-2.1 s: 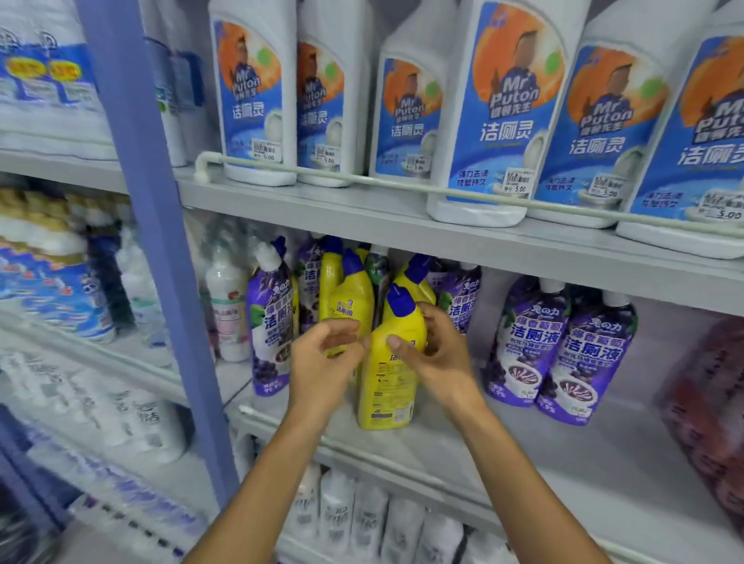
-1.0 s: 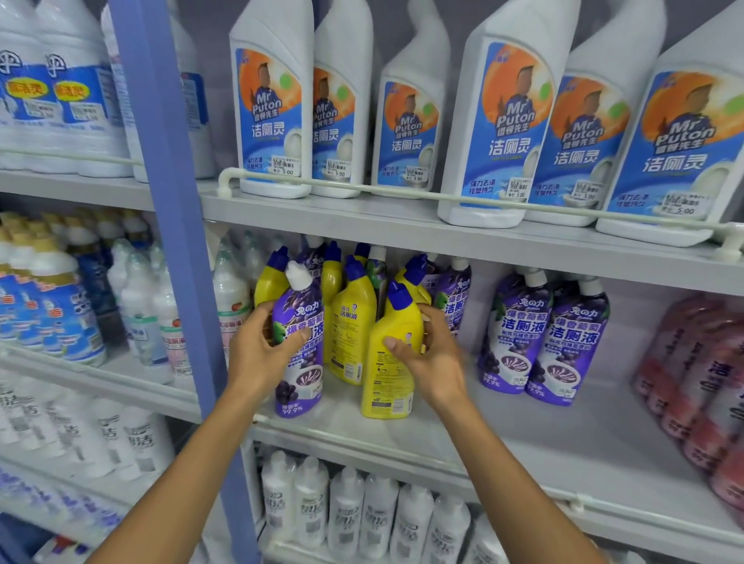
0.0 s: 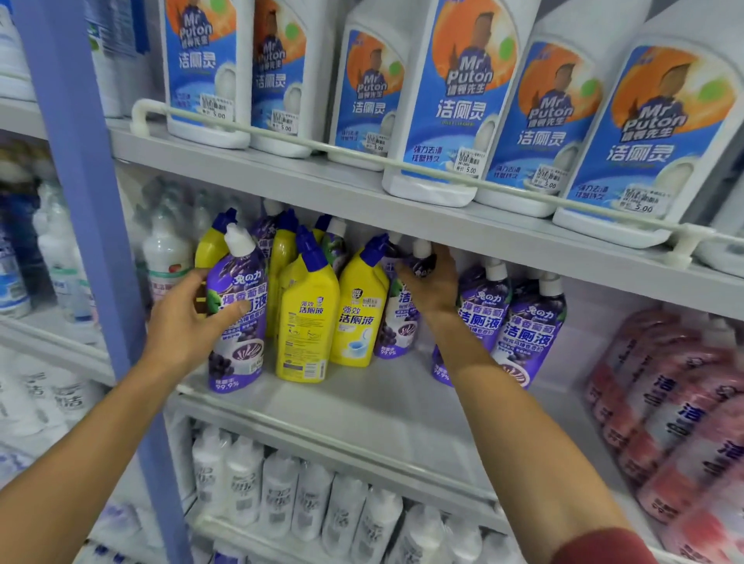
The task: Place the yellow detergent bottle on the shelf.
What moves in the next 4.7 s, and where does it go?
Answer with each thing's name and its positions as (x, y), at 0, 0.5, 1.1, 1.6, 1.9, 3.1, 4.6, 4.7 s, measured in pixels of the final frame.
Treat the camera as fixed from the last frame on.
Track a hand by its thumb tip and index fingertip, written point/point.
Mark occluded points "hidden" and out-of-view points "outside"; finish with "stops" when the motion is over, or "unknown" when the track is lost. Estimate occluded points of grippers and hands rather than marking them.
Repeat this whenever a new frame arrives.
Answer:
yellow detergent bottle with blue cap: (307, 314) (307, 314) (307, 314) (307, 314) (307, 314) (307, 314) (235, 310) (229, 310)
yellow detergent bottle with blue cap: (359, 308) (359, 308) (359, 308) (359, 308) (359, 308) (359, 308) (313, 331) (308, 331)
purple cleaner bottle with white cap: (237, 314) (237, 320) (402, 354) (445, 356) (459, 345) (479, 335) stops
purple cleaner bottle with white cap: (406, 302) (414, 331) (483, 374) (541, 377) (535, 371) (531, 355) stops
left hand: (249, 308)/(233, 288) (247, 313)/(234, 288) (405, 355)/(407, 319) (439, 385)/(437, 352) (446, 384)/(441, 362) (412, 333)/(392, 310) (245, 310)/(209, 290) (238, 308)/(203, 290)
right hand: (395, 268)/(423, 251) (399, 333)/(428, 309) (468, 368)/(498, 351) (534, 386)/(552, 364) (534, 392)/(549, 380) (516, 372)/(541, 359) (307, 312)/(336, 300) (302, 313)/(332, 302)

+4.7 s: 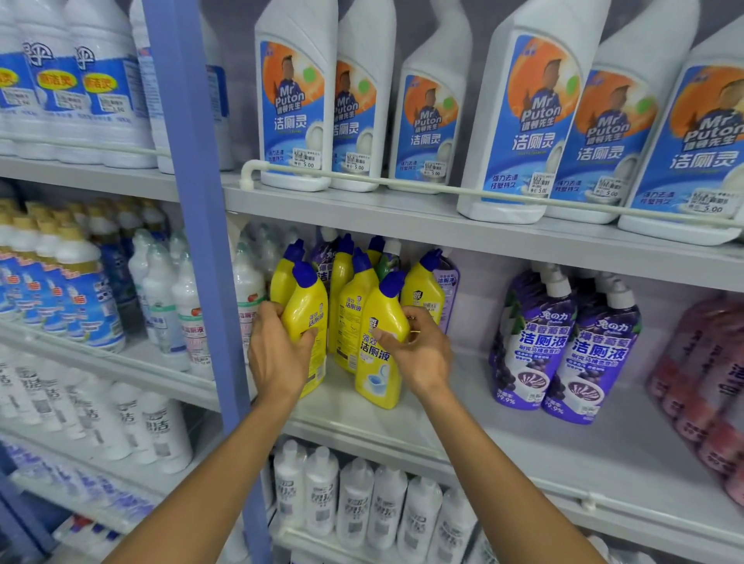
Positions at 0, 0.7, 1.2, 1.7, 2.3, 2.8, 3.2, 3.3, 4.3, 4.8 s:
yellow detergent bottle with blue cap: (382, 345) (336, 343) (335, 344) (340, 335) stops
purple cleaner bottle with white cap: (388, 263) (388, 263) (388, 263) (393, 282) (386, 286) (393, 310) (428, 354) (431, 356) (453, 365) (453, 362)
purple cleaner bottle with white cap: (446, 285) (446, 285) (446, 285) (446, 285) (444, 298) (466, 327) (483, 364) (483, 365) (493, 370) (505, 374)
left hand: (315, 329)/(284, 315) (309, 333)/(283, 319) (298, 339)/(281, 320) (417, 278)/(404, 264) (401, 280)/(383, 268) (413, 309)/(390, 292) (436, 336)/(424, 309) (441, 338)/(428, 314) (488, 339)/(461, 311) (471, 382)/(446, 318)
right hand: (374, 329)/(398, 317) (324, 326)/(358, 309) (334, 335)/(356, 317) (452, 291)/(463, 278) (438, 282)/(448, 272) (466, 305)/(483, 293) (491, 348)/(505, 323) (491, 351)/(505, 325) (492, 321)/(501, 301) (488, 375)/(526, 344)

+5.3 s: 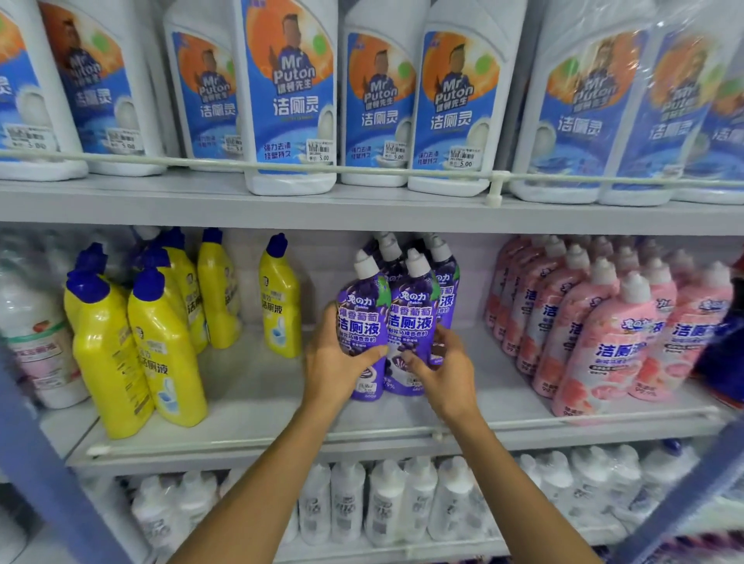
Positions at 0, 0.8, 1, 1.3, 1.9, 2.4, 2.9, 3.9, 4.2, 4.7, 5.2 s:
yellow detergent bottle with blue cap: (109, 358) (109, 358) (109, 358) (109, 358) (109, 358) (106, 342) (184, 352) (113, 340) stops
yellow detergent bottle with blue cap: (167, 351) (167, 351) (167, 351) (167, 351) (167, 351) (162, 355) (233, 355) (278, 350) (280, 348) (291, 345) (288, 347)
yellow detergent bottle with blue cap: (166, 285) (166, 285) (166, 285) (166, 285) (166, 285) (166, 285) (166, 285) (166, 285) (166, 285) (233, 331) (218, 331)
purple cleaner bottle with white cap: (363, 329) (388, 320) stops
purple cleaner bottle with white cap: (412, 326) (442, 321) stops
left hand: (387, 351)/(344, 308) (405, 361)/(371, 333) (404, 363)/(371, 333) (401, 361)/(370, 335) (222, 352)/(170, 325) (131, 367)/(98, 348) (186, 372)/(166, 351) (132, 362)/(100, 351) (210, 326)/(176, 289) (249, 329)/(234, 320) (241, 322)/(222, 319)
right hand: (404, 356)/(426, 330) (436, 348)/(457, 326) (434, 348)/(455, 326) (435, 349)/(453, 332) (294, 356)/(332, 307) (152, 361)/(180, 314) (229, 359)/(245, 317) (278, 357)/(286, 317) (283, 357)/(288, 319) (295, 354)/(304, 318) (293, 354)/(304, 320)

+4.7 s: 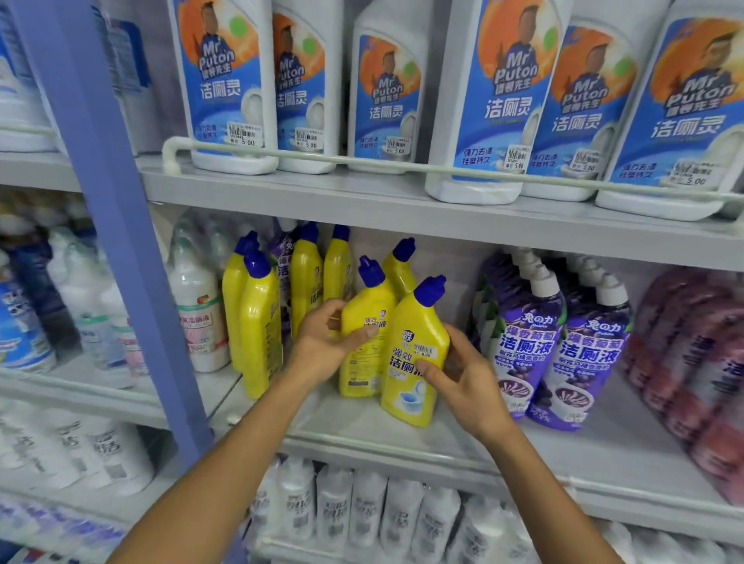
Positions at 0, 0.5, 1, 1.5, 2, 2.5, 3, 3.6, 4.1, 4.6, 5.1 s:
yellow detergent bottle with blue cap: (414, 355) (410, 356) (438, 363) (427, 361) (413, 360) (404, 352) (392, 343) (390, 349) (375, 340) stops
yellow detergent bottle with blue cap: (366, 333) (355, 330) (329, 325) (335, 333) (351, 341) (350, 337) (349, 335) (327, 329) (321, 330) (324, 335) (324, 336)
yellow detergent bottle with blue cap: (399, 270) (399, 270) (399, 270) (399, 270) (399, 270) (399, 270) (399, 270) (399, 270) (399, 270) (399, 292) (445, 347)
left hand: (373, 331)/(357, 319) (369, 323)/(348, 317) (346, 317)/(320, 312) (349, 337)/(341, 299) (368, 356)/(354, 320) (370, 358)/(342, 332) (364, 357)/(341, 328) (342, 351)/(321, 327) (335, 350)/(307, 333) (335, 354)/(303, 336) (335, 356)/(305, 339)
right hand: (418, 365)/(427, 329) (417, 365)/(429, 331) (443, 371)/(459, 338) (437, 363)/(448, 321) (405, 357)/(425, 325) (389, 352)/(425, 332) (374, 358)/(412, 324) (395, 368)/(401, 339) (377, 360)/(382, 331) (385, 287)/(399, 266) (438, 329)/(454, 300)

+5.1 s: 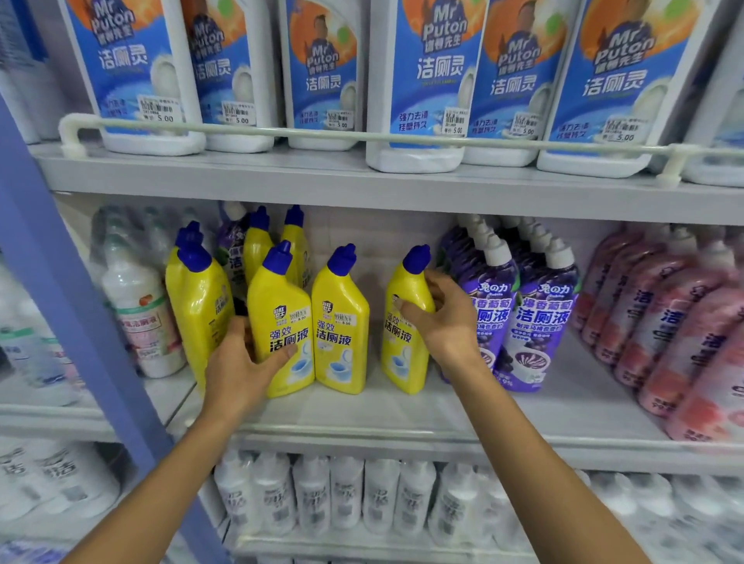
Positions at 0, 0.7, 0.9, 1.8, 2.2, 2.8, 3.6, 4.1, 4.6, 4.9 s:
yellow detergent bottle with blue cap: (207, 316) (207, 316) (207, 316) (207, 316) (207, 316) (207, 316) (207, 316) (217, 325) (298, 333) (301, 333)
yellow detergent bottle with blue cap: (339, 326) (339, 326) (346, 324) (372, 286) (374, 281) (374, 282) (370, 252) stops
yellow detergent bottle with blue cap: (280, 324) (287, 321) (288, 320) (325, 283) (327, 279) (328, 279) (327, 257) stops
yellow detergent bottle with blue cap: (407, 323) (468, 346) (468, 346) (468, 346) (468, 346) (468, 346) (468, 346) (474, 353) (363, 338) (352, 335)
left hand: (296, 345)/(263, 331) (304, 342)/(270, 332) (303, 342)/(272, 326) (331, 313)/(311, 290) (330, 310)/(313, 293) (321, 315)/(314, 312) (221, 334)/(172, 319) (232, 326)/(200, 315) (298, 339)/(280, 319) (320, 335)/(290, 323)
right hand: (399, 307)/(413, 276) (436, 312)/(456, 290) (341, 337)/(359, 314) (373, 299)/(390, 289) (376, 293)/(389, 283) (385, 297)/(393, 283) (468, 346)/(504, 298) (466, 347)/(492, 318) (363, 338)/(382, 306) (354, 336)/(377, 307)

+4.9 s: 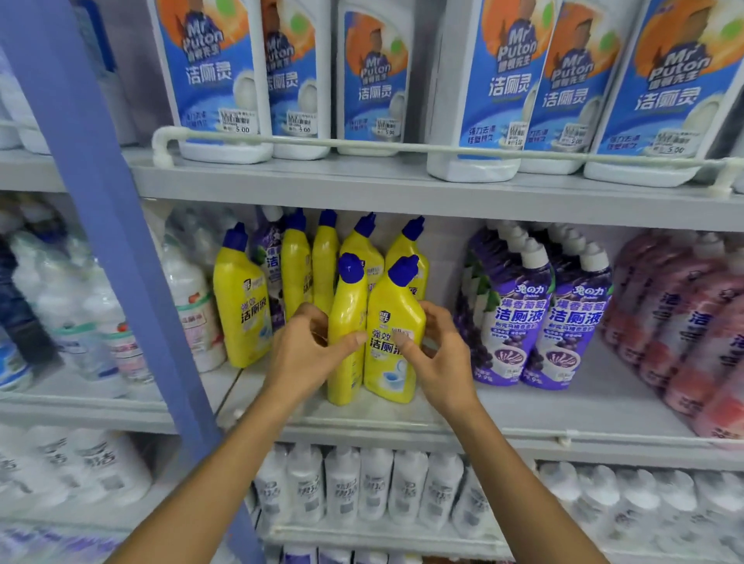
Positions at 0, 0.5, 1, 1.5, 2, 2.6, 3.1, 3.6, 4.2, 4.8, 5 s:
yellow detergent bottle with blue cap: (346, 331) (347, 332) (333, 319) (353, 306) (359, 291) (360, 290) (355, 276) stops
yellow detergent bottle with blue cap: (394, 334) (387, 326) (388, 320) (402, 304) (407, 289) (409, 289) (377, 278) stops
yellow detergent bottle with blue cap: (242, 302) (242, 302) (242, 302) (242, 302) (242, 302) (242, 302) (242, 302) (237, 285) (252, 315) (328, 324) (330, 322)
yellow detergent bottle with blue cap: (295, 265) (295, 265) (295, 265) (295, 265) (295, 265) (295, 265) (295, 265) (296, 282) (313, 305) (385, 324) (399, 326)
left hand: (365, 334)/(334, 321) (359, 317)/(354, 289) (365, 302)/(326, 287) (360, 346)/(340, 328) (371, 325)/(340, 321) (360, 322)/(336, 313) (265, 285)/(225, 267) (244, 277)/(224, 257) (267, 290)/(247, 276) (342, 315)/(328, 286) (347, 317)/(329, 293)
right hand: (396, 335)/(415, 307) (398, 331)/(413, 305) (402, 324)/(413, 297) (408, 327)/(419, 313) (412, 315)/(424, 301) (411, 314)/(425, 301) (319, 291)/(345, 265) (270, 245)/(297, 215) (315, 278)/(315, 237) (376, 314)/(392, 259) (386, 312)/(412, 270)

